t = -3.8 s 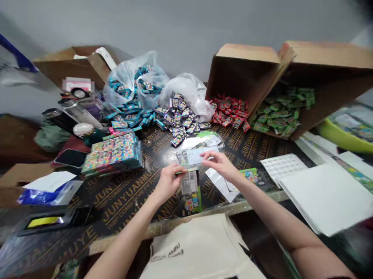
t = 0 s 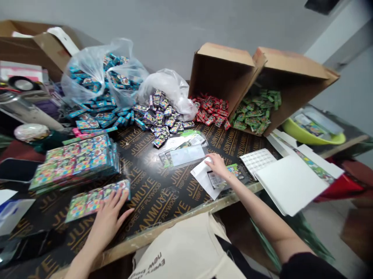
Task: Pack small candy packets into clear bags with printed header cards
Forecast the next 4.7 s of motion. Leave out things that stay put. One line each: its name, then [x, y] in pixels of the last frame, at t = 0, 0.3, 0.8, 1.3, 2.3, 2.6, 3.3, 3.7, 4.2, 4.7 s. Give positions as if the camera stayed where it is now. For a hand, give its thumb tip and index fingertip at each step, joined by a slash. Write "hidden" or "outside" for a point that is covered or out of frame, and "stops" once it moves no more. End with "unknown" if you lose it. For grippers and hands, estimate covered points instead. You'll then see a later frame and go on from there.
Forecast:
clear bag with green printed card: [96, 201] [81, 197] stops
clear bag with green printed card: [182, 157] [182, 157] [182, 153] [143, 181] [153, 198] [159, 191] [165, 189] [168, 199] [170, 201] [172, 202]
left hand: [128, 207]/[128, 191] [116, 198]/[113, 187] [180, 174]/[178, 166] [137, 164]/[162, 160] [156, 180]/[162, 178] [155, 176]/[158, 185] [152, 170]/[162, 168] [160, 178]/[161, 173] [165, 179]/[163, 178] [169, 184]/[170, 187]
right hand: [207, 161]/[205, 157] [214, 163]/[213, 157] [201, 148]/[204, 143] [165, 227]/[158, 206] [167, 172]/[167, 151] [165, 172]/[161, 163] [178, 161]/[169, 163] [173, 169]/[171, 167] [174, 175]/[173, 173] [182, 178]/[180, 176]

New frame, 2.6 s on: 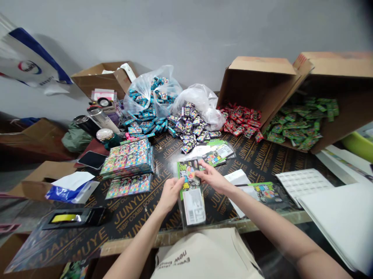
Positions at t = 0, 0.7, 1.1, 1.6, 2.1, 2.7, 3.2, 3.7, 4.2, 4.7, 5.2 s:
clear bag with green printed card: [191, 192] [196, 192] [198, 202] [200, 204] [202, 205] [189, 200] [174, 208] [171, 204] [173, 199] [173, 199] [177, 197]
blue candy packet: hidden hidden hidden hidden hidden hidden hidden hidden [162, 136] [186, 186] [201, 190]
left hand: [186, 179]/[187, 187] [184, 173]/[191, 173] [190, 181]/[190, 177] [195, 183]/[192, 182] [198, 189]/[198, 191] [176, 182]/[176, 183] [150, 208]/[148, 201] [187, 214]/[190, 189] [168, 170]/[170, 166] [183, 179]/[187, 182] [183, 207]/[181, 178]
right hand: [195, 177]/[191, 168] [206, 168]/[197, 169] [202, 175]/[200, 173] [203, 180]/[202, 179] [210, 185]/[208, 183] [205, 203]/[202, 186] unknown

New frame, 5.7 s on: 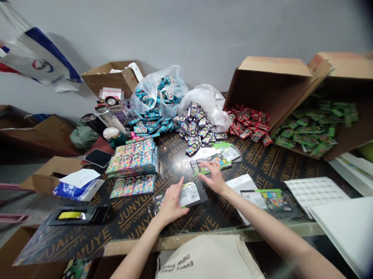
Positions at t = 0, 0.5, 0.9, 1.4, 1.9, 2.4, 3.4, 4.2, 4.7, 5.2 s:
clear bag with green printed card: [181, 198] [183, 195] [188, 187] [188, 189] [192, 192] [179, 197] [187, 199] hidden hidden [199, 195]
purple candy packet: hidden [195, 158] [212, 182] hidden hidden hidden hidden hidden hidden hidden
red candy packet: hidden hidden hidden hidden hidden [220, 161] [209, 195] hidden hidden hidden
left hand: [186, 208]/[184, 178] [191, 204]/[188, 178] [194, 196]/[191, 168] [194, 197]/[191, 171] [190, 202]/[192, 180] [207, 177]/[208, 173] [194, 209]/[193, 179] unknown
right hand: [198, 176]/[199, 161] [194, 166]/[197, 144] [217, 195]/[213, 168] [224, 162]/[225, 150] [241, 136]/[246, 131] [232, 162]/[224, 157] [212, 210]/[206, 181] [283, 143]/[285, 136] [279, 148]/[284, 140] [270, 158]/[265, 147]

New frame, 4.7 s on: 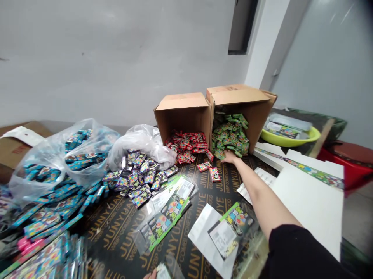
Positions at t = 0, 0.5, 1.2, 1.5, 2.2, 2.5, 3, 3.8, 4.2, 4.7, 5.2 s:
green candy packet: hidden [213, 173] [210, 191] stops
right hand: [222, 161]/[223, 152] [218, 179]/[209, 170] outside/[158, 264] outside/[165, 265] [157, 263]/[160, 241] [157, 269]/[157, 255] [152, 268]/[153, 261] outside [204, 218]/[199, 215] [206, 221]/[203, 218] [204, 227]/[202, 229]

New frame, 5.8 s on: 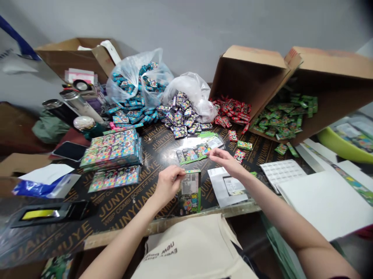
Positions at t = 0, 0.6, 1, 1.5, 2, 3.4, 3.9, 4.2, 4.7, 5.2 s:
clear bag with green printed card: [190, 192] [190, 194] [178, 189] [169, 188] [183, 192] [175, 194] [114, 179] stops
clear bag with green printed card: hidden hidden hidden hidden hidden hidden [191, 155] [179, 150] [171, 188] [170, 191]
left hand: [184, 175]/[187, 177] [189, 176]/[186, 178] [174, 176]/[173, 168] [182, 203]/[188, 189] [182, 177]/[182, 170] [173, 187]/[173, 181] [135, 184]/[139, 175] [154, 176]/[145, 161] [171, 178]/[183, 174] [171, 174]/[179, 174]
right hand: [211, 159]/[212, 160] [184, 173]/[190, 173] [209, 166]/[208, 163] [214, 171]/[212, 174] [192, 169]/[192, 158] [188, 159]/[186, 155] [200, 161]/[194, 148] [188, 160]/[181, 153] [177, 169]/[180, 160] [183, 167]/[188, 149]

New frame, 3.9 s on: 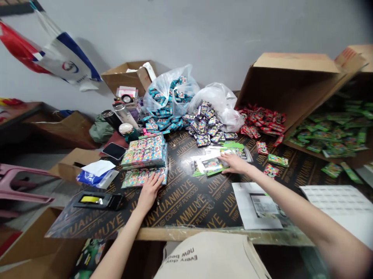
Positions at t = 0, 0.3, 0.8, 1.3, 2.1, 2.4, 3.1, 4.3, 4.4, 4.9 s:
clear bag with green printed card: [214, 164] [203, 158] [197, 197] [195, 200] [202, 188] [211, 202] [211, 206] [207, 186] [207, 187] [206, 190]
left hand: [160, 186]/[165, 178] [180, 182]/[172, 166] [198, 187]/[208, 184] [198, 182]/[204, 183] [197, 183]/[198, 182] [200, 182]/[205, 177] [206, 185]/[206, 183] [160, 131]/[158, 130] [157, 132]/[156, 127] [158, 131]/[156, 134]
right hand: [223, 172]/[218, 158] [212, 169]/[205, 162] [203, 178]/[207, 169] [209, 177]/[214, 159] [206, 201]/[205, 194] [216, 171]/[213, 173] [218, 184]/[215, 184] [216, 182]/[211, 177] stops

